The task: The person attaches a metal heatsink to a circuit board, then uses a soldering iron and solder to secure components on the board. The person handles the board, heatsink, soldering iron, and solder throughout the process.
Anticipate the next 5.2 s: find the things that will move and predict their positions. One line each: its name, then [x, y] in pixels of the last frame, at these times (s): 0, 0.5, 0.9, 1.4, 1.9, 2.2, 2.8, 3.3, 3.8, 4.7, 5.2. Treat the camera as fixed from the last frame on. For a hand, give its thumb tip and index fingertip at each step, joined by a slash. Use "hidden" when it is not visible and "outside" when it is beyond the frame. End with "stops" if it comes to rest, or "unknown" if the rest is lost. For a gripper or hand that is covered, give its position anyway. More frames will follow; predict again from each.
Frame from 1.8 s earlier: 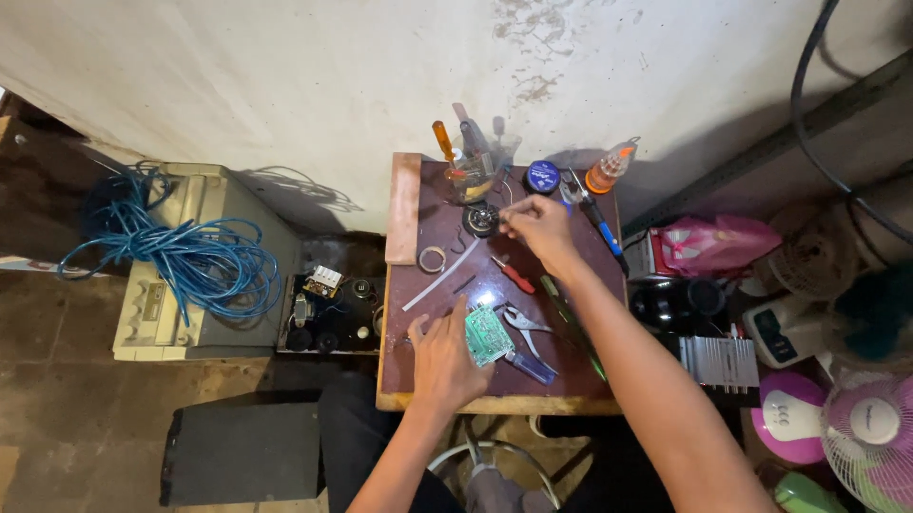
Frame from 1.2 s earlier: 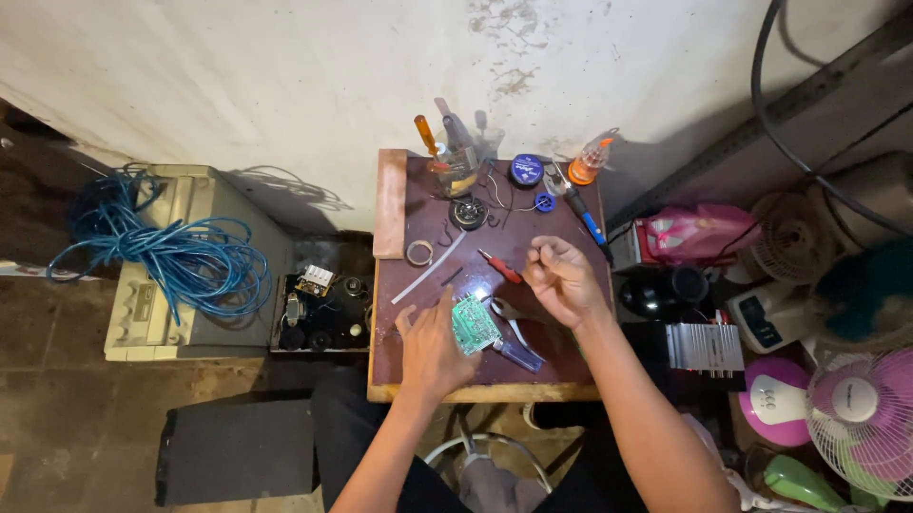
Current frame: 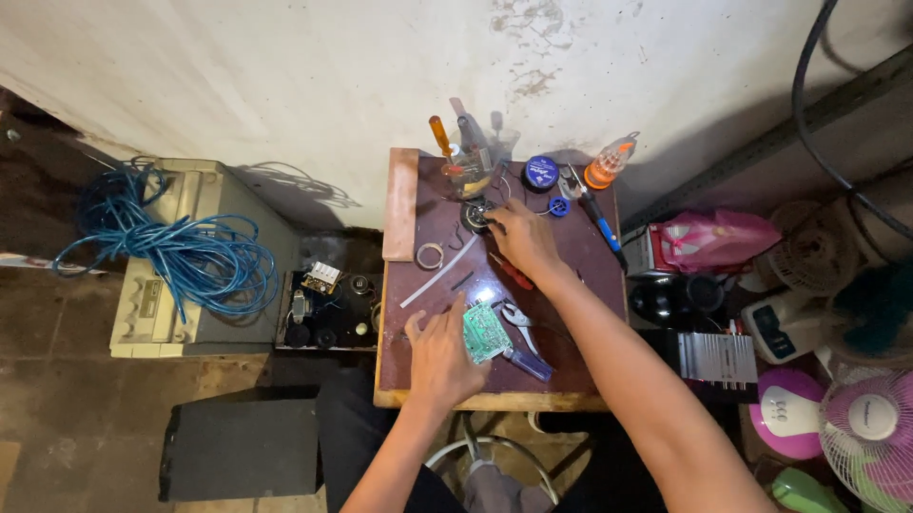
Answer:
small dark screw: hidden hidden hidden hidden hidden hidden [502, 219] [513, 253] [515, 255] hidden hidden
right hand: [491, 228]/[487, 220] [485, 228]/[485, 225] [489, 228]/[493, 230] [490, 225]/[492, 226] [491, 228]/[488, 220] [489, 221]/[486, 216] [511, 223]/[506, 212] [519, 257]/[513, 253] [532, 245]/[528, 237] [513, 253]/[518, 251] [488, 227]/[486, 221]

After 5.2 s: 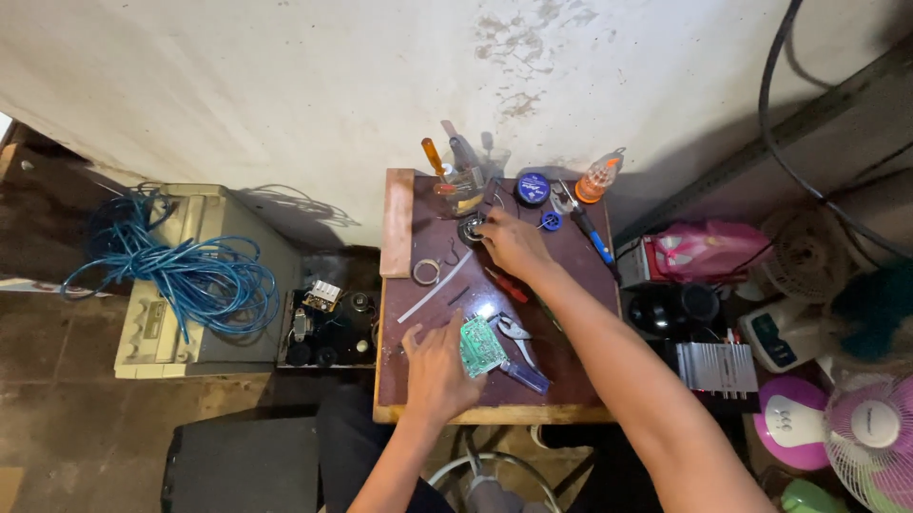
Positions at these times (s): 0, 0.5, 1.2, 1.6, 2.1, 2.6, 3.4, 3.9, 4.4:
right hand: [482, 242]/[479, 237] [483, 242]/[483, 240] [482, 234]/[483, 232] [482, 236]/[485, 230] [485, 236]/[492, 229] [486, 235]/[492, 228] [488, 226]/[499, 226] stops

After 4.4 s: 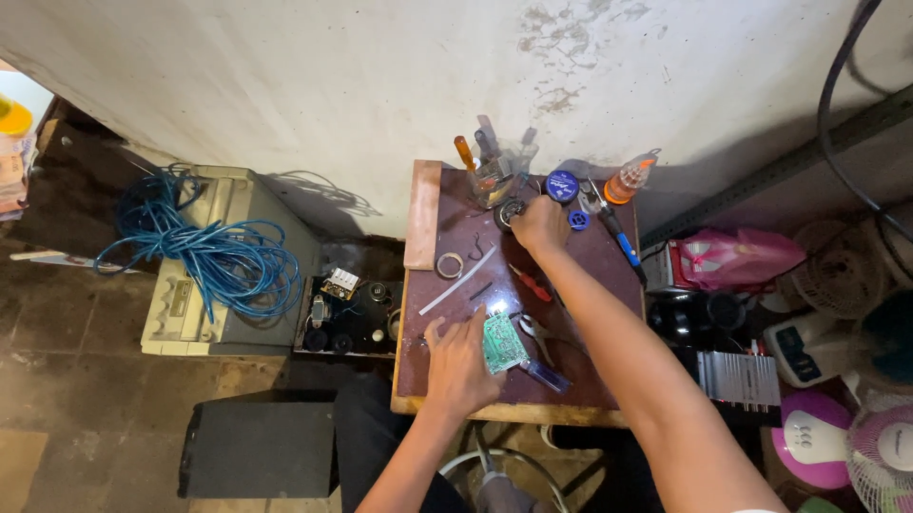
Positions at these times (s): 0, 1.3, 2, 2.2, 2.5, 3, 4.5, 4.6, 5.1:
right hand: [516, 223]/[524, 222] [515, 233]/[511, 224] [517, 231]/[512, 224] [515, 230]/[511, 226] [518, 229]/[519, 235] [516, 227]/[520, 232] [556, 386]/[555, 372] [546, 379]/[545, 367] [524, 363]/[520, 358]

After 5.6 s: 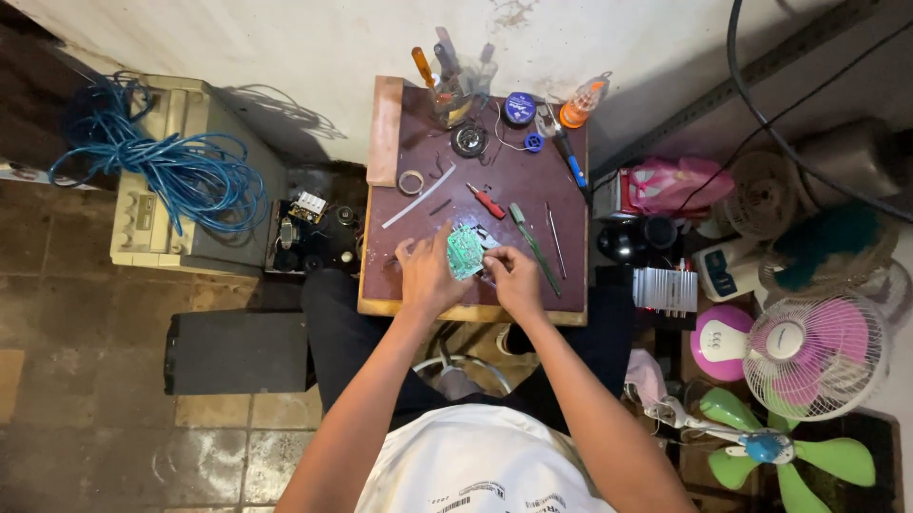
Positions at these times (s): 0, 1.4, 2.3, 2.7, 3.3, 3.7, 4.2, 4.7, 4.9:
right hand: [488, 260]/[486, 254] [484, 274]/[489, 270] [465, 286]/[478, 275] [463, 279]/[476, 287] stops

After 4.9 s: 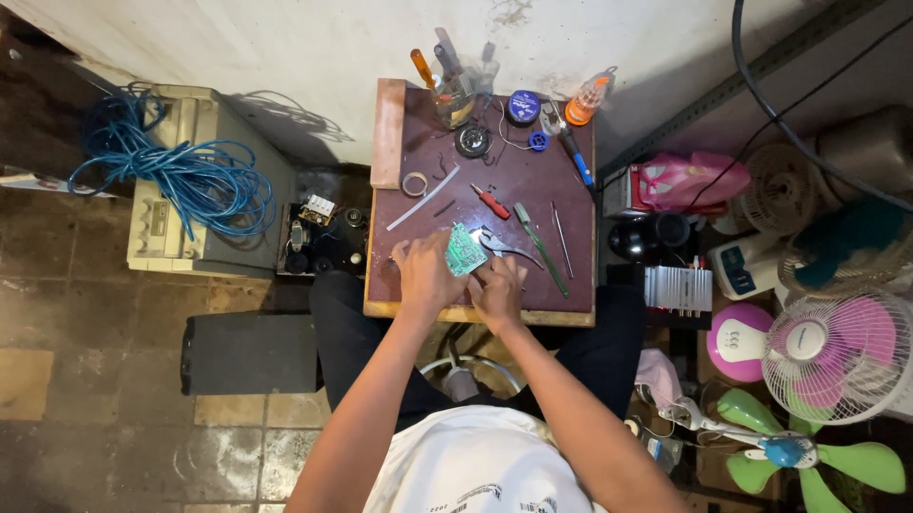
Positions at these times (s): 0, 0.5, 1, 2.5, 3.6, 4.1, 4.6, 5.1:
right hand: [466, 278]/[480, 286] [464, 272]/[481, 286] [465, 276]/[481, 285] [506, 254]/[505, 251] [556, 218]/[564, 216] [506, 241]/[508, 234] [479, 260]/[475, 250] [473, 258]/[469, 252]

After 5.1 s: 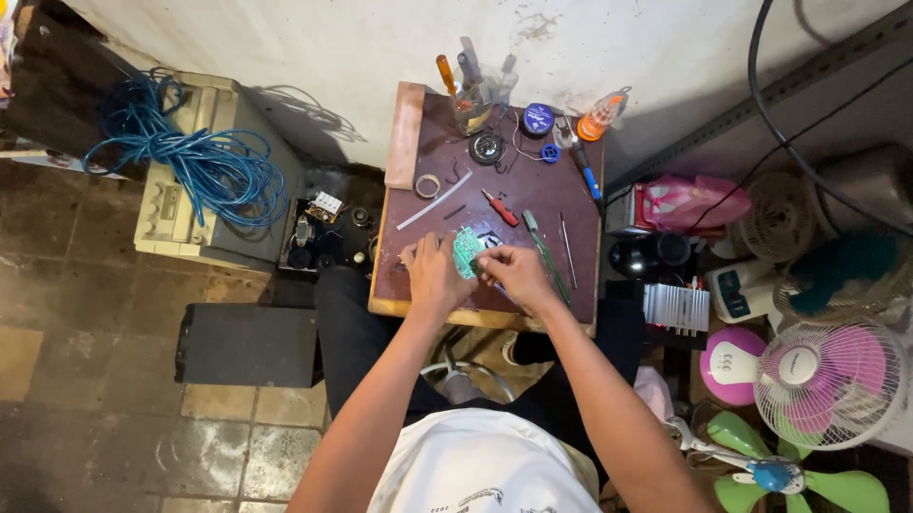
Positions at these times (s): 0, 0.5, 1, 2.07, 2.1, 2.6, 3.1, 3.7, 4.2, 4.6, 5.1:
right hand: [483, 261]/[479, 255] [486, 263]/[482, 256] [477, 268]/[478, 266] [475, 271]/[484, 269] [474, 271]/[484, 270] [476, 271]/[483, 269] [481, 242]/[485, 244] [516, 191]/[521, 193] [506, 226]/[515, 216] [511, 203]/[515, 202] [500, 200]/[504, 198]

